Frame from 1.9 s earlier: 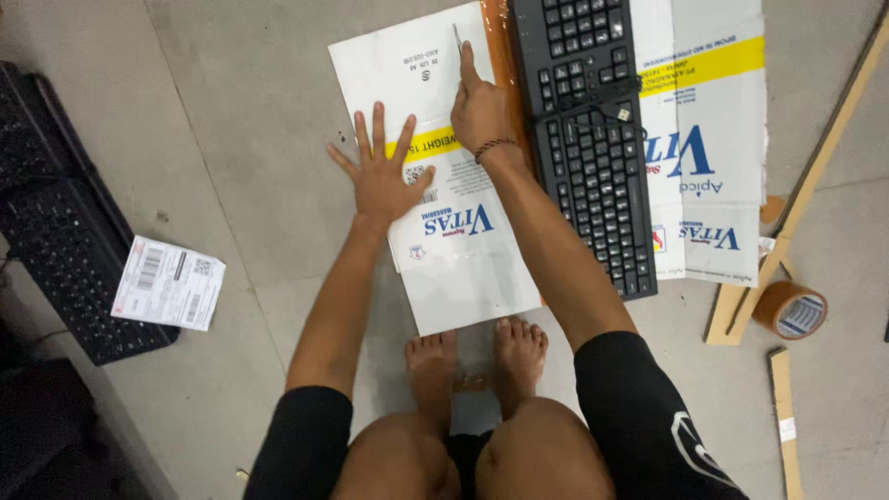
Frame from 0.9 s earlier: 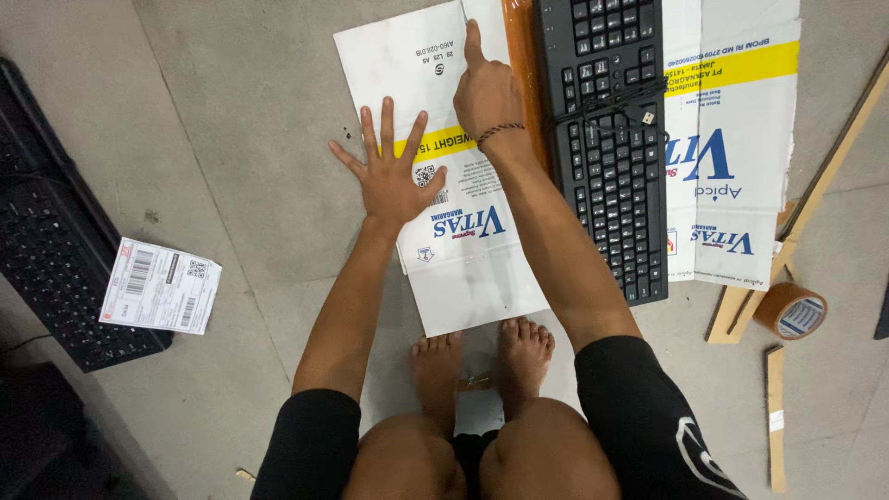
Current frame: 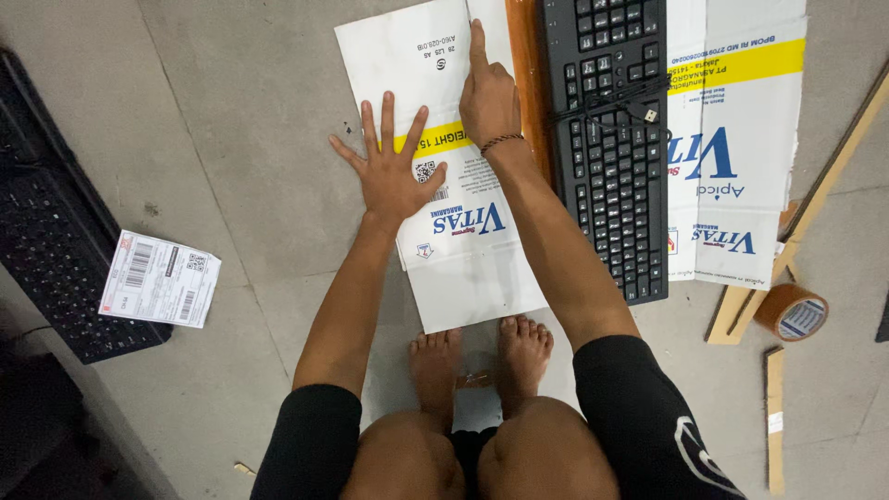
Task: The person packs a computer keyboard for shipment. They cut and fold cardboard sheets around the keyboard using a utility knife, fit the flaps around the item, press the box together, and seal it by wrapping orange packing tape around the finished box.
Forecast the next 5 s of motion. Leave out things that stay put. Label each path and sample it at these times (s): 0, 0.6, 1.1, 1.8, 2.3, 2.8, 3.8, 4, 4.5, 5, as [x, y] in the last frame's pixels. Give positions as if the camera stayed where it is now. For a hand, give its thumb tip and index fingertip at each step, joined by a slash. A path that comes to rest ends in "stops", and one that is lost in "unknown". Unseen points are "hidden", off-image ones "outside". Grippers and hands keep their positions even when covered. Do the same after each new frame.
white and brown cardboard sheet: [545, 143] [545, 143] [545, 143] [545, 143] [545, 143] [545, 143] [568, 96] [578, 86] stops
black keyboard bundle with cable: [610, 129] [610, 129] [610, 129] [610, 129] [610, 129] [610, 129] [641, 101] [648, 89] [652, 75] [652, 75]
pale yellow utility knife: [475, 36] [470, 28] [472, 38] [485, 94] [493, 134] [498, 171] [507, 134] [513, 123] [518, 132] [520, 184]
left hand: [443, 168]/[427, 111] [440, 166]/[424, 109] [439, 161]/[424, 104] [441, 152]/[424, 92] [443, 146]/[422, 83] [443, 140]/[422, 76] [483, 163]/[473, 114] [492, 160]/[480, 106] [479, 253]/[485, 159] [477, 250]/[484, 156]
right hand: [471, 64]/[476, 5] [474, 66]/[474, 2] [477, 79]/[476, 15] [492, 130]/[490, 80] [495, 165]/[495, 116] [501, 199]/[501, 156] [500, 162]/[516, 114] [510, 154]/[523, 107] [517, 168]/[527, 119] [520, 214]/[526, 168]

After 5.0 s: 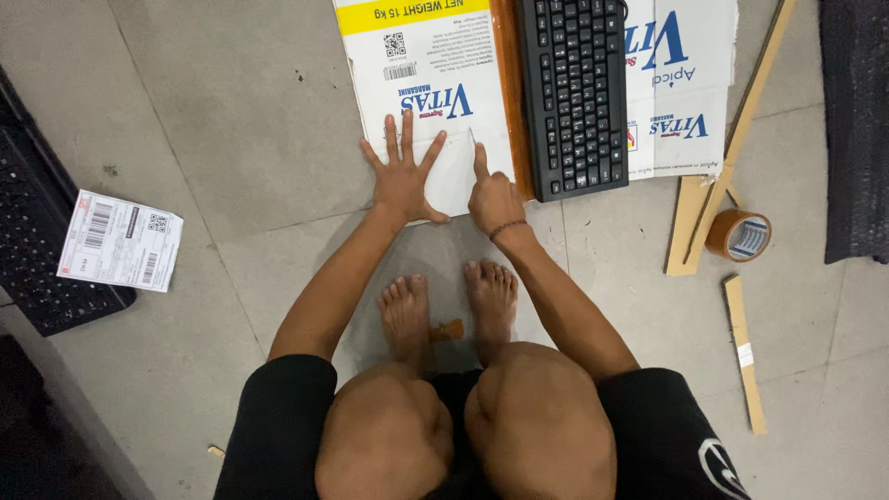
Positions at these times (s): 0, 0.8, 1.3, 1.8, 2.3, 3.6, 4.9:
white and brown cardboard sheet: [514, 42] [514, 42] [514, 42] [514, 42] [514, 42] [514, 42] [496, 46]
pale yellow utility knife: [478, 158] [488, 226] [544, 241] [512, 24] outside [478, 185] [563, 323]
left hand: [444, 226]/[442, 133] [443, 224]/[439, 130] [444, 201]/[436, 121] [433, 142]/[410, 70] [437, 158]/[417, 100] [432, 158]/[409, 104] [367, 118]/[346, 112]
right hand: [482, 187]/[482, 142] [487, 251]/[491, 210] [537, 229]/[545, 194] [500, 50]/[501, 65] outside [479, 212]/[489, 217] [450, 125]/[453, 118]

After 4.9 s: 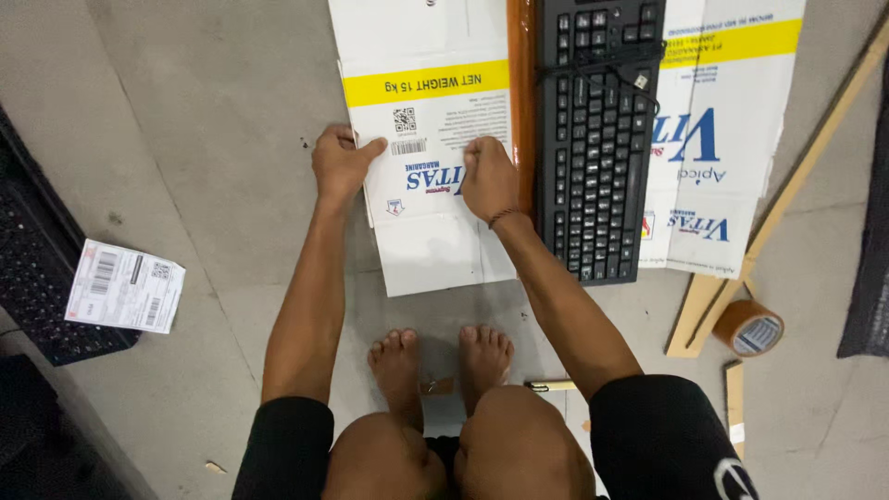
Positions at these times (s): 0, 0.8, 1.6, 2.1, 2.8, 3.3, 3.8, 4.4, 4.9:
white and brown cardboard sheet: [525, 100] [535, 112] [516, 127] [500, 131] [485, 130] [476, 148] [466, 182] [467, 296] [451, 226]
black keyboard bundle with cable: [600, 92] [600, 92] [600, 92] hidden hidden hidden hidden [465, 181] [454, 282]
left hand: [384, 143]/[363, 133] [475, 143]/[443, 67] [416, 139]/[381, 51] [476, 148]/[426, 70] [518, 172]/[510, 110] [449, 154]/[399, 100] [440, 177]/[398, 121] [285, 146]/[345, 79] [378, 182]/[361, 133]
right hand: [470, 156]/[474, 150] [459, 167]/[466, 148] [588, 180]/[599, 146] [477, 186]/[489, 154] [535, 137]/[542, 102] [522, 156]/[533, 123] [513, 172]/[520, 139] [525, 177]/[536, 138] [501, 153]/[524, 123]

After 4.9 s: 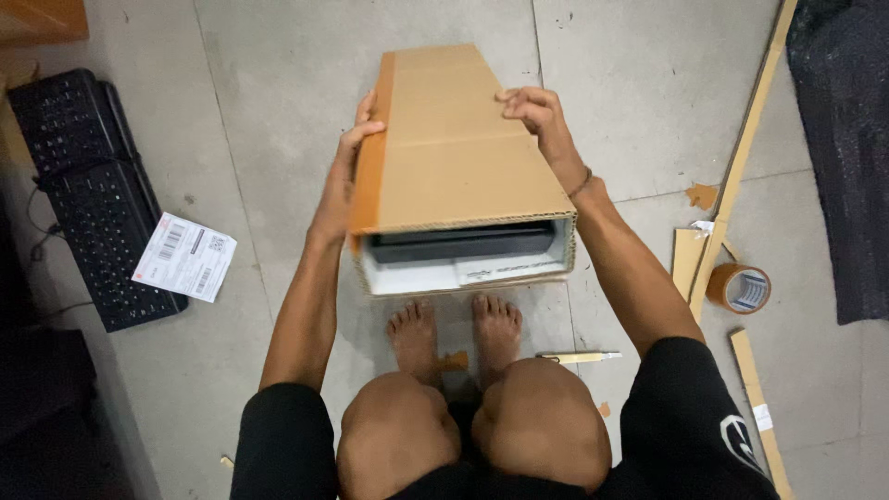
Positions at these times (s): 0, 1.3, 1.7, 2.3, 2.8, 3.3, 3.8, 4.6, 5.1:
white and brown cardboard sheet: [456, 160] [429, 153] [423, 159] [413, 170] [408, 171] [410, 171] [400, 82] [426, 171] [425, 171]
left hand: [400, 174]/[388, 132] [418, 211]/[385, 177] [412, 221]/[378, 193] [407, 206]/[374, 179] [405, 209]/[364, 180] [396, 201]/[361, 180] [392, 174]/[375, 125] [385, 197]/[382, 158] [404, 203]/[390, 181]
right hand: [494, 148]/[508, 116] [463, 180]/[483, 166] [459, 194]/[479, 171] [428, 170]/[456, 162] [430, 171]/[450, 171] [442, 180]/[460, 167] [473, 154]/[492, 86] [463, 178]/[463, 161] [481, 190]/[499, 160]

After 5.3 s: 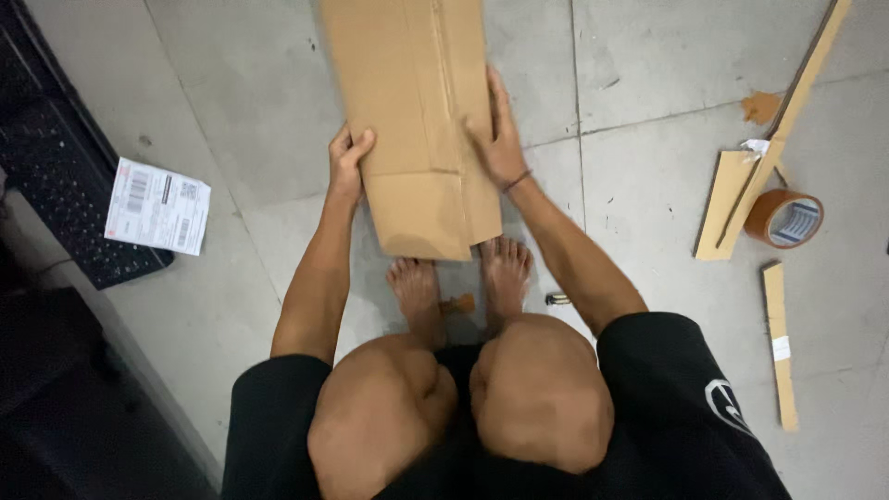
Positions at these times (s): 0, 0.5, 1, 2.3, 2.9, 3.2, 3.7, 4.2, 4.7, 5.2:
white and brown cardboard sheet: [414, 94] [417, 107] [415, 84] [411, 51] [429, 62] [432, 73] [407, 69] [408, 114] [386, 97] [369, 98]
left hand: [371, 131]/[374, 114] [380, 140]/[376, 119] [418, 126]/[371, 103] [427, 218]/[406, 192] [427, 205]/[411, 185] [429, 209]/[420, 187] [400, 73]/[345, 38] [402, 124]/[351, 99] [386, 119]/[327, 39] [348, 120]/[392, 44]
right hand: [463, 120]/[491, 69] [446, 132]/[487, 80] [476, 62]/[462, 38] [471, 127]/[489, 80] [484, 122]/[500, 74] [486, 124]/[501, 77] [482, 164]/[499, 125] [441, 100]/[461, 63] [422, 96]/[447, 59] [463, 169]/[476, 139]

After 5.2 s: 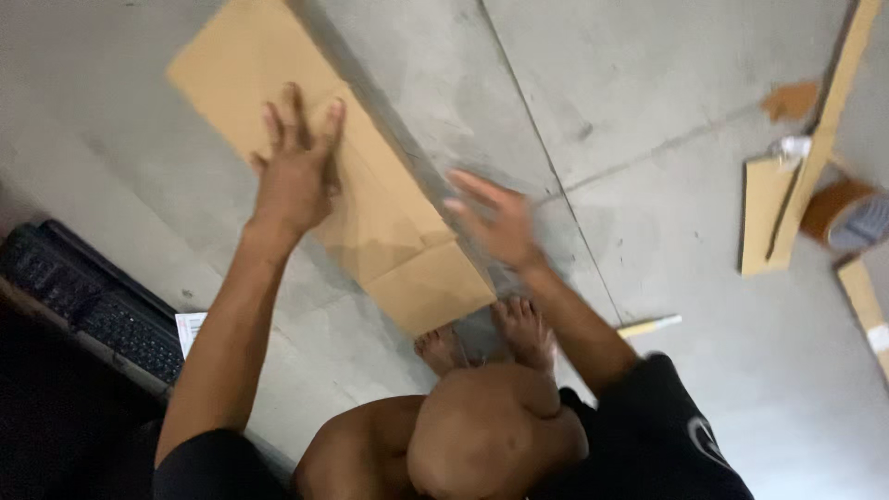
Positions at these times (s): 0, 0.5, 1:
white and brown cardboard sheet: [340, 167] [321, 168] [325, 168]
left hand: [329, 193]/[342, 106] [313, 191]/[316, 104] [378, 198]/[315, 102]
right hand: [455, 207]/[459, 171] [611, 332]/[633, 317] [620, 320]/[645, 310]

